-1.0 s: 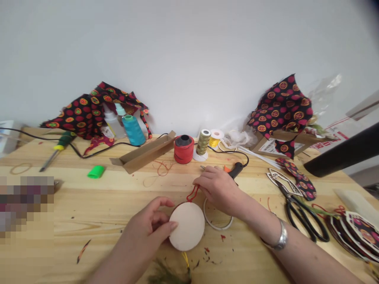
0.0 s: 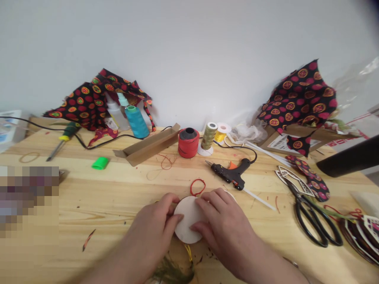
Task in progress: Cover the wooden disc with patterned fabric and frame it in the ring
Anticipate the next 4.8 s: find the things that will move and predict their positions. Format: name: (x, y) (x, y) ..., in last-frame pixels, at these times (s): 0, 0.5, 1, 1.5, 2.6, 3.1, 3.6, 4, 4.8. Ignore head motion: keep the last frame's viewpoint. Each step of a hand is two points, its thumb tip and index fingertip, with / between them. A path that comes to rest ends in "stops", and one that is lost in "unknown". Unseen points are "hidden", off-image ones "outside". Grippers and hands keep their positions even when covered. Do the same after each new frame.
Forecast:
left hand: (180, 213)/(183, 207) (177, 207)/(185, 211) (164, 201)/(166, 189) (146, 128)/(145, 135) unknown
right hand: (196, 222)/(194, 210) (194, 224)/(193, 211) (193, 225)/(192, 211) (191, 226)/(192, 212) (203, 214)/(195, 207) (204, 214)/(198, 210) (203, 227)/(198, 212) (197, 233)/(193, 210) (197, 233)/(192, 210)

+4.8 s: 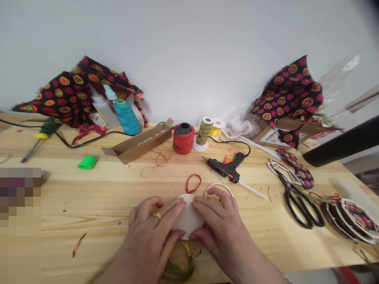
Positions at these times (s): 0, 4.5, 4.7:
round wooden disc: (187, 216) (188, 226) (188, 226)
black patterned fabric circle: (296, 166) (270, 169) (211, 208)
right hand: (195, 227)/(190, 206) (274, 160)/(264, 168) (222, 183)/(216, 191)

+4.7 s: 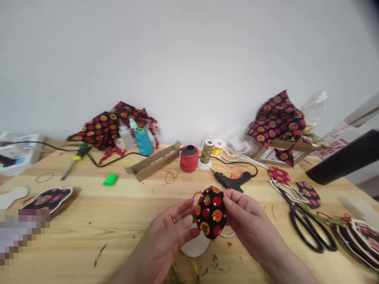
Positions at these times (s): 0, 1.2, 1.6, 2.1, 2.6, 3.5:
black patterned fabric circle: (211, 212) (196, 235) (197, 249) (194, 243) (173, 219) (152, 217)
left hand: (193, 210)/(198, 198) (196, 221)/(200, 212) (200, 232)/(204, 213) (195, 230)/(200, 218) (169, 211)/(173, 202) (164, 232)/(170, 206)
right hand: (221, 196)/(218, 204) (204, 219)/(197, 209) (199, 218)/(190, 222) (229, 203)/(231, 218) (239, 275)/outside (250, 187)/(230, 175)

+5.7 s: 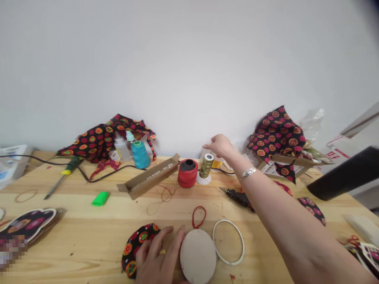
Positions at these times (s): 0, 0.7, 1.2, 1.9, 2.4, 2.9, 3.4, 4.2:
translucent glue squeeze bottle: hidden (263, 172) outside outside (230, 229) (223, 224) (228, 224) (236, 228)
right hand: (205, 143)/(209, 140) (262, 167)/(262, 170) outside/(229, 258) outside/(224, 262) (216, 236)/(220, 223) (208, 231)/(210, 221) (213, 231)/(214, 223) (221, 234)/(223, 229)

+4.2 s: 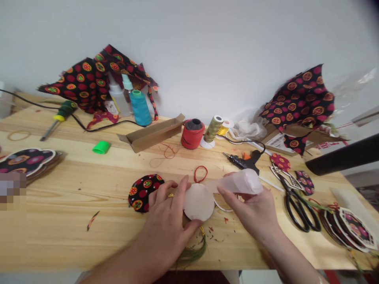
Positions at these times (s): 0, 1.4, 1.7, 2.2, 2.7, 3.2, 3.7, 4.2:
translucent glue squeeze bottle: (237, 183) (235, 191) (223, 186) (218, 180) (218, 179) (220, 177) (224, 188) (221, 193)
left hand: (192, 212)/(190, 178) (182, 230)/(185, 228) (188, 233)/(193, 219) (190, 231)/(192, 219) (189, 231)/(192, 217) (189, 231)/(193, 217) (175, 220)/(185, 214) (175, 221)/(187, 216)
right hand: (222, 187)/(223, 184) (217, 194)/(220, 191) (204, 192)/(207, 195) (202, 187)/(205, 185) (203, 186)/(207, 185) (206, 182)/(209, 180) (205, 194)/(207, 194) (202, 201)/(206, 199)

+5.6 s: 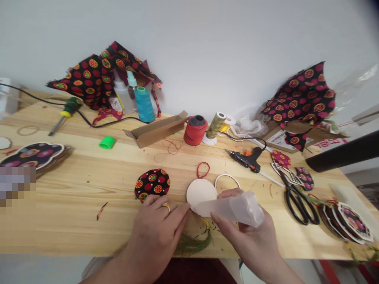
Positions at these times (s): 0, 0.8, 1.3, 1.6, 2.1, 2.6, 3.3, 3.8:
translucent glue squeeze bottle: (233, 208) (248, 213) (248, 213) (251, 213) (258, 193) (225, 181) (248, 182) (247, 182)
right hand: (215, 212)/(221, 202) (229, 213)/(233, 207) (230, 215)/(235, 207) (233, 215)/(237, 208) (239, 195)/(244, 187) (210, 185)/(214, 182) (232, 184)/(235, 179) (233, 186)/(235, 181)

